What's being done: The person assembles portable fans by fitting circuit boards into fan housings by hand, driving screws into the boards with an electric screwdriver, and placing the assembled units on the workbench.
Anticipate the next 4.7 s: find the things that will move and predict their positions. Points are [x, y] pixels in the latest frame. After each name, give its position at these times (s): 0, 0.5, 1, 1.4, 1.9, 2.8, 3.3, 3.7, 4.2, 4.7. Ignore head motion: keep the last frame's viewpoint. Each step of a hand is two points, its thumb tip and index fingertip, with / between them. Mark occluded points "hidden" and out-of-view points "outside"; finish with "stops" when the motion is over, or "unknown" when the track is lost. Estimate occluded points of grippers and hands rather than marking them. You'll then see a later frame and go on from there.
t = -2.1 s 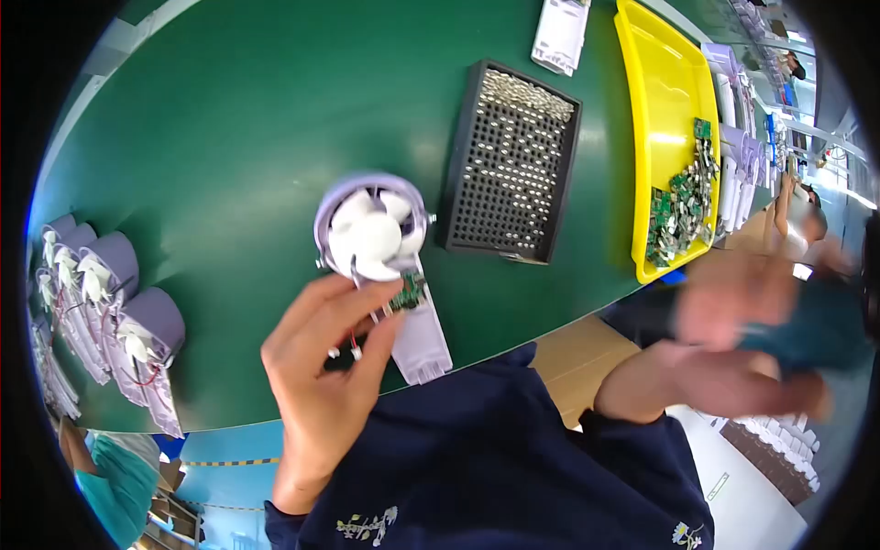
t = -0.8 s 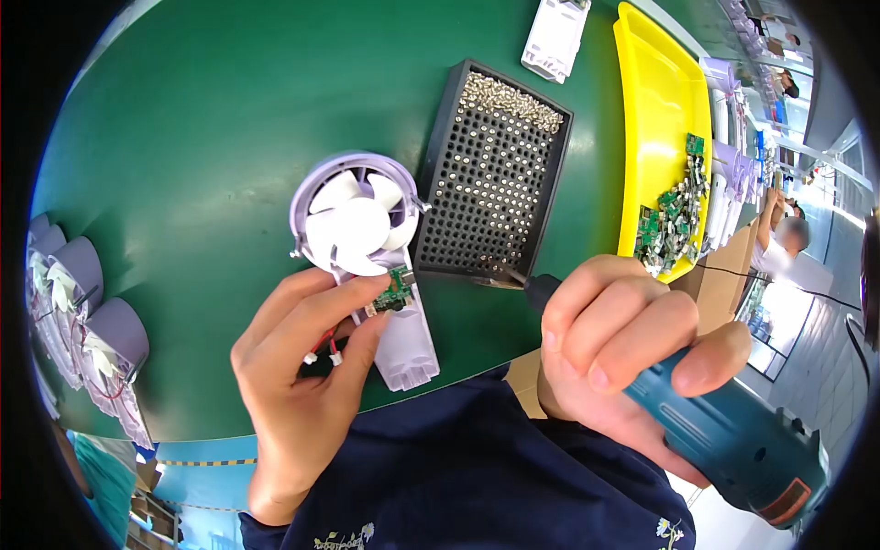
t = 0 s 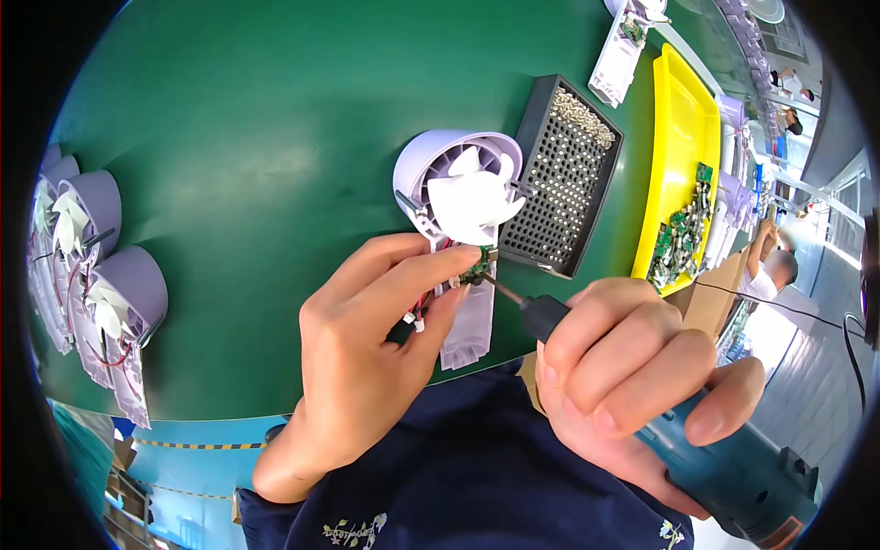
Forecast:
teal electric screwdriver: [687, 437] [708, 455] [777, 306] [749, 179] [729, 156] [709, 234] [557, 278] [568, 286] [534, 324] [565, 323]
lilac fan housing with circuit board: [463, 241] [460, 247] [497, 32] outside [590, 6] [604, 12] stops
small green circuit board: hidden hidden hidden hidden hidden [666, 253] [508, 342] [512, 349] stops
left hand: [448, 291]/[460, 253] [443, 290]/[457, 248] [488, 36]/[501, 11] outside [589, 8]/outside [667, 310]/[668, 228] [505, 353]/[496, 288] [509, 355]/[506, 296] [491, 353]/[489, 311] [507, 357]/[508, 321]
right hand: [685, 536]/[701, 428] [709, 528]/[734, 430] [789, 334]/[767, 279] [726, 187]/[734, 192] [714, 179]/[723, 179] [663, 271]/[690, 238] [526, 375]/[544, 307] [533, 383]/[544, 317] [513, 382]/[549, 298] [519, 376]/[555, 297]

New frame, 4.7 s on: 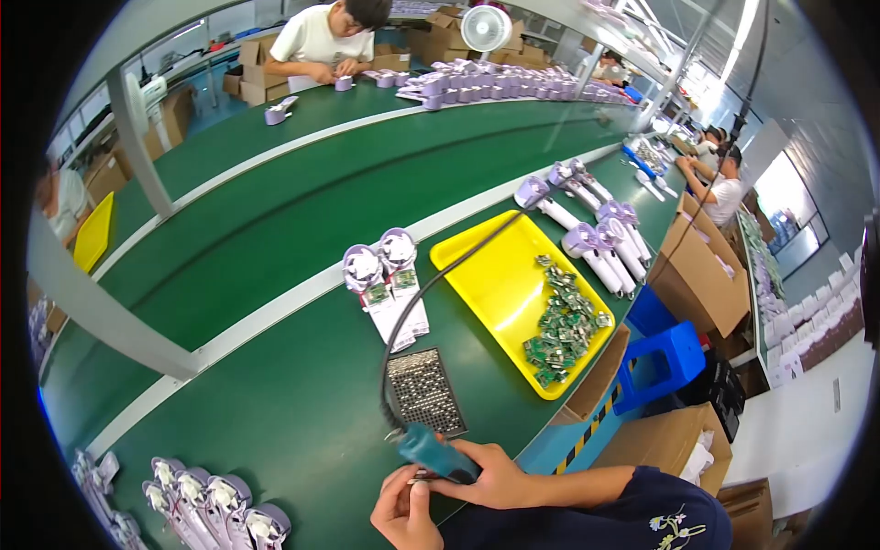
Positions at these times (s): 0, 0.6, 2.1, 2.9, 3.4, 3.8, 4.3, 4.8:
teal electric screwdriver: [440, 456] [433, 467] [437, 435] [353, 482] [349, 484] [347, 451] [346, 448] [379, 422]
lilac fan housing with white blades: [267, 531] [267, 531] [339, 502] [338, 502] [338, 505] [332, 493] [333, 493] [344, 497]
small green circuit board: [417, 480] [417, 508] [422, 474] hidden hidden [351, 495] stops
left hand: [413, 482]/[413, 470] [414, 514]/[393, 502] [359, 513]/[327, 494] [334, 507]/[326, 499] [336, 508]/[331, 500] [353, 510]/[338, 498] [356, 507]/[338, 496] [359, 504]/[344, 487]
right hand: [431, 488]/[427, 450] [429, 522]/[404, 487] [431, 492]/[422, 468] [378, 506]/[355, 480] [373, 506]/[348, 477] [355, 495]/[357, 471] [354, 493]/[356, 475] [388, 443]/[384, 422]

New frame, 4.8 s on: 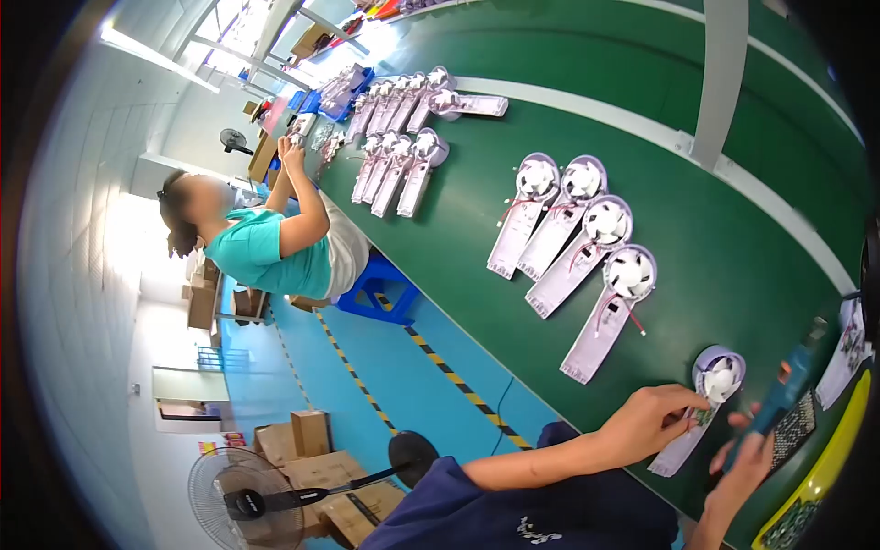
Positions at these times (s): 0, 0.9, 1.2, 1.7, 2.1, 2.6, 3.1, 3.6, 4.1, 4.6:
teal electric screwdriver: [770, 410] hidden hidden hidden hidden hidden [795, 491] [795, 476] [768, 420] [775, 423]
lilac fan housing with white blades: [698, 408] [733, 419] [734, 419] [735, 420] [739, 422] [741, 423] [742, 422] [731, 425] [729, 431] [734, 431]
small green circuit board: [701, 415] [732, 427] [732, 428] [733, 428] [737, 429] [739, 430] [741, 430] [729, 429] stops
left hand: [687, 421]/[702, 401] [720, 433]/[735, 418] [721, 435]/[735, 418] [722, 434]/[736, 418] [726, 435]/[739, 420] [730, 436]/[745, 420] [731, 435]/[746, 419] [719, 434]/[733, 414] [707, 439]/[726, 416] [713, 438]/[732, 416]

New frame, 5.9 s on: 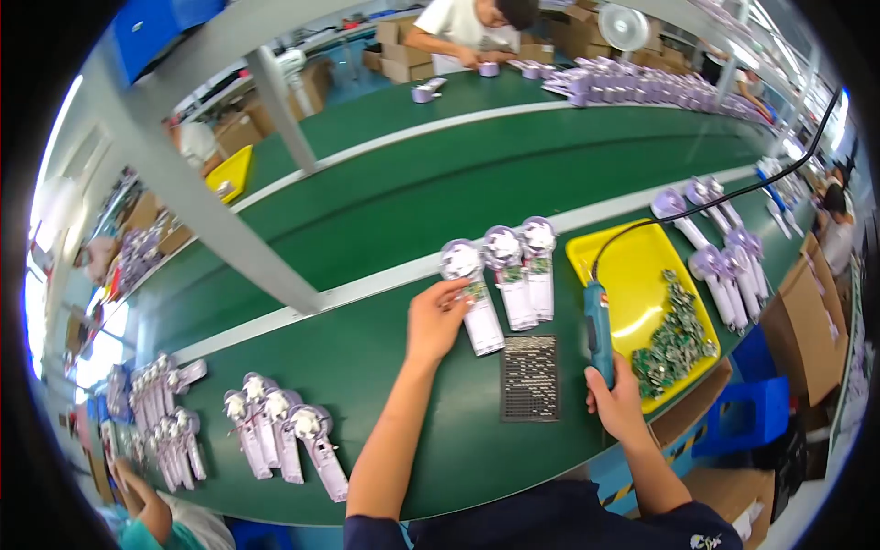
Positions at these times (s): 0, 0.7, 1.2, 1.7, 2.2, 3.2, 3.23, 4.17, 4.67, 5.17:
left hand: [471, 300]/[468, 281] [491, 519]/[505, 509] unknown
right hand: [589, 369]/[593, 355] [543, 476]/[530, 468] unknown

